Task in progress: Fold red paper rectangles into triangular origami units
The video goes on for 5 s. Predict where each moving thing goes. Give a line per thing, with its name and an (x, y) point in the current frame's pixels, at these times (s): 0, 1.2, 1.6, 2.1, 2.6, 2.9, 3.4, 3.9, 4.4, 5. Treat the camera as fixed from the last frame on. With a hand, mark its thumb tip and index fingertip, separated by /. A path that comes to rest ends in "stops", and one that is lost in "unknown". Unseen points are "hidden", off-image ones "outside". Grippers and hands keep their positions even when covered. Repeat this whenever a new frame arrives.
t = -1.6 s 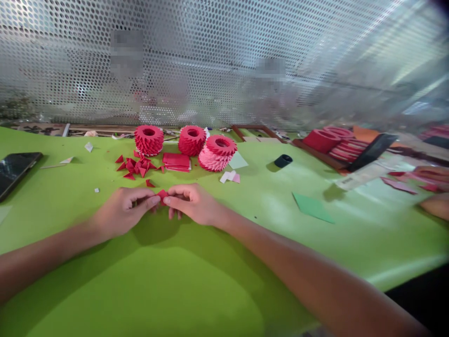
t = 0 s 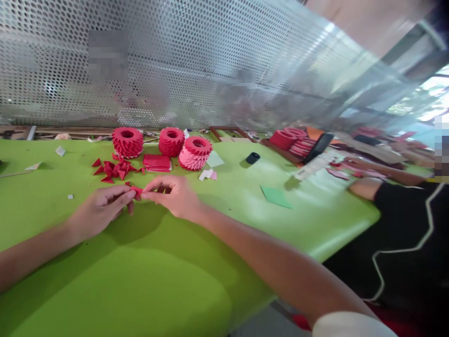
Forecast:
small folded red paper triangle: (138, 193) (141, 193) (141, 192) (141, 196) (139, 200) (141, 196) (145, 204) (143, 194) (145, 194) (139, 183)
left hand: (136, 195)/(132, 211) (141, 191)/(140, 207) (141, 195)/(137, 208) (138, 200)/(135, 213) (140, 198)/(133, 215) (139, 192)/(139, 209) (143, 206)/(138, 218) (141, 197)/(140, 207) (141, 198)/(139, 208) (136, 186)/(133, 201)
right hand: (140, 196)/(142, 193) (143, 191)/(148, 204) (144, 191)/(150, 204) (142, 201)/(149, 208) (138, 198)/(144, 203) (141, 194)/(149, 205) (143, 197)/(152, 209) (141, 198)/(148, 207) (142, 199)/(148, 206) (155, 180)/(158, 193)

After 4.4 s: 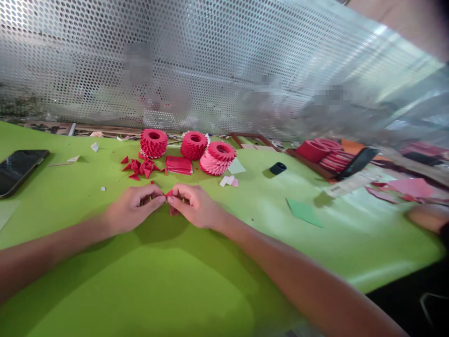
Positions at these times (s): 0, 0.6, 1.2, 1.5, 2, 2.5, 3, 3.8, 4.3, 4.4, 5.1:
small folded red paper triangle: (168, 195) (163, 184) hidden hidden hidden hidden hidden hidden hidden hidden hidden
red paper rectangle: hidden hidden hidden hidden hidden hidden hidden (175, 227) (171, 259) (172, 257) (172, 254)
left hand: (165, 198)/(161, 208) (160, 186)/(155, 200) (161, 192)/(162, 193) (161, 192)/(163, 191) (164, 199)/(166, 198) (163, 197)/(166, 188) (162, 197)/(167, 190) (158, 189)/(163, 186) (170, 262)/(184, 252) (169, 255)/(182, 248) (169, 251)/(182, 246)
right hand: (166, 199)/(170, 207) (178, 182)/(179, 195) (180, 180)/(182, 192) (177, 183)/(173, 181) (170, 162)/(165, 156) (183, 164)/(183, 169) (181, 160)/(180, 163) (171, 171)/(175, 171) (172, 170)/(173, 162) (173, 169)/(172, 161) (180, 175)/(164, 157)

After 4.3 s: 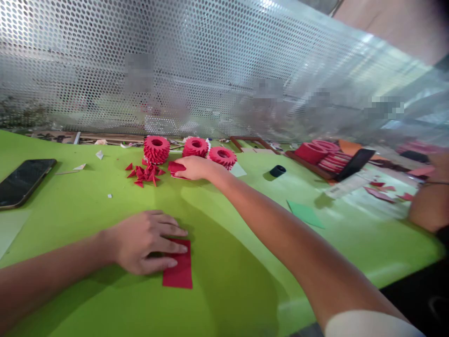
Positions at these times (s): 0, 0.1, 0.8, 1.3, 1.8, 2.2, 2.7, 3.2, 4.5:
red paper rectangle: (177, 263) (178, 262) (178, 259) (178, 258) (177, 259) (177, 258) (177, 258) (177, 257) (177, 237)
left hand: (177, 266)/(190, 256) (175, 260)/(188, 252) (176, 255)/(187, 251) (175, 254)/(186, 249) (175, 251)/(187, 250) (174, 250)/(188, 249) (173, 249)/(188, 250) (173, 251)/(187, 249) (172, 226)/(178, 218)
right hand: (174, 175)/(175, 168) (175, 175)/(175, 166) (183, 180)/(166, 163) (184, 177)/(168, 165) (188, 177)/(170, 166) (190, 177)/(170, 166) (179, 175)/(179, 168) (179, 174)/(181, 168) (180, 178)/(182, 180)

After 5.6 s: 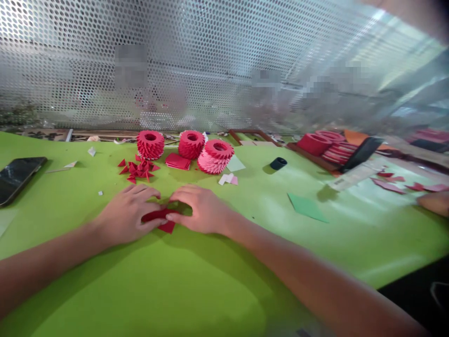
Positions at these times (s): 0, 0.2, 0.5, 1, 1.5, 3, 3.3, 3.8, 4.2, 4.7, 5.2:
red paper rectangle: (163, 220) (161, 216) (161, 213) (165, 204) (161, 203) (165, 197) (166, 197) (166, 197) (164, 197) (171, 202) (171, 200)
left hand: (161, 217)/(163, 212) (160, 214)/(162, 210) (165, 218)/(167, 203) (158, 204)/(165, 191) (165, 210)/(163, 199) (159, 194)/(161, 192) (158, 193)/(159, 191) (159, 194)/(159, 192) (158, 193)/(160, 193) (162, 199)/(163, 199) (166, 204)/(164, 188)
right hand: (166, 219)/(168, 204) (165, 228)/(165, 205) (168, 214)/(168, 209) (168, 201)/(170, 208) (171, 199)/(170, 207) (173, 195)/(169, 193) (173, 194)/(169, 193) (174, 193)/(169, 193) (170, 196)/(167, 191) (165, 207)/(171, 213) (166, 208)/(171, 212)

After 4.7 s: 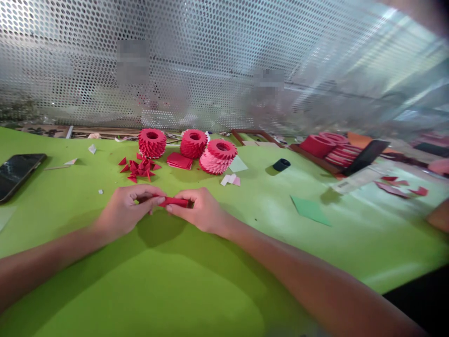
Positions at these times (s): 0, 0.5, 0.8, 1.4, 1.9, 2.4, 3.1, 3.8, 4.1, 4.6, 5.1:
red paper rectangle: (173, 202) (173, 199) (172, 200) (171, 198) (170, 198) (168, 196) (175, 196) (164, 216) (163, 215) (166, 206) (166, 204)
left hand: (164, 199)/(164, 198) (168, 205)/(165, 188) (167, 203)/(163, 184) (167, 200)/(164, 209) (166, 202)/(164, 206) (166, 199)/(163, 206) (159, 187)/(160, 208) (166, 205)/(163, 211) (166, 203)/(164, 212) (169, 209)/(166, 207) (166, 205)/(164, 204)
right hand: (166, 207)/(172, 214) (167, 208)/(173, 212) (167, 206)/(171, 210) (166, 205)/(174, 211) (165, 206)/(172, 210) (169, 205)/(172, 209) (170, 203)/(170, 201) (169, 226)/(163, 223) (167, 223)/(164, 219) (169, 211)/(170, 211) (171, 205)/(169, 205)

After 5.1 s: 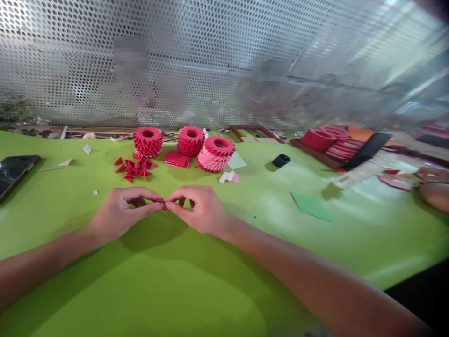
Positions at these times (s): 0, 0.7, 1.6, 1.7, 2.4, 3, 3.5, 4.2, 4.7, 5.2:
left hand: (163, 204)/(161, 203) (161, 202)/(163, 201) (162, 202)/(159, 205) (163, 205)/(160, 208) (161, 198)/(159, 203) (162, 198)/(160, 200) (165, 204)/(162, 207) (161, 201)/(163, 205) (163, 198)/(156, 211) (163, 213)/(160, 219)
right hand: (167, 204)/(166, 205) (166, 204)/(165, 206) (169, 195)/(168, 200) (168, 196)/(167, 201) (171, 196)/(164, 195) (170, 191)/(169, 198) (166, 200)/(167, 206) (168, 201)/(168, 207) (169, 201)/(164, 192) (173, 197)/(169, 192)

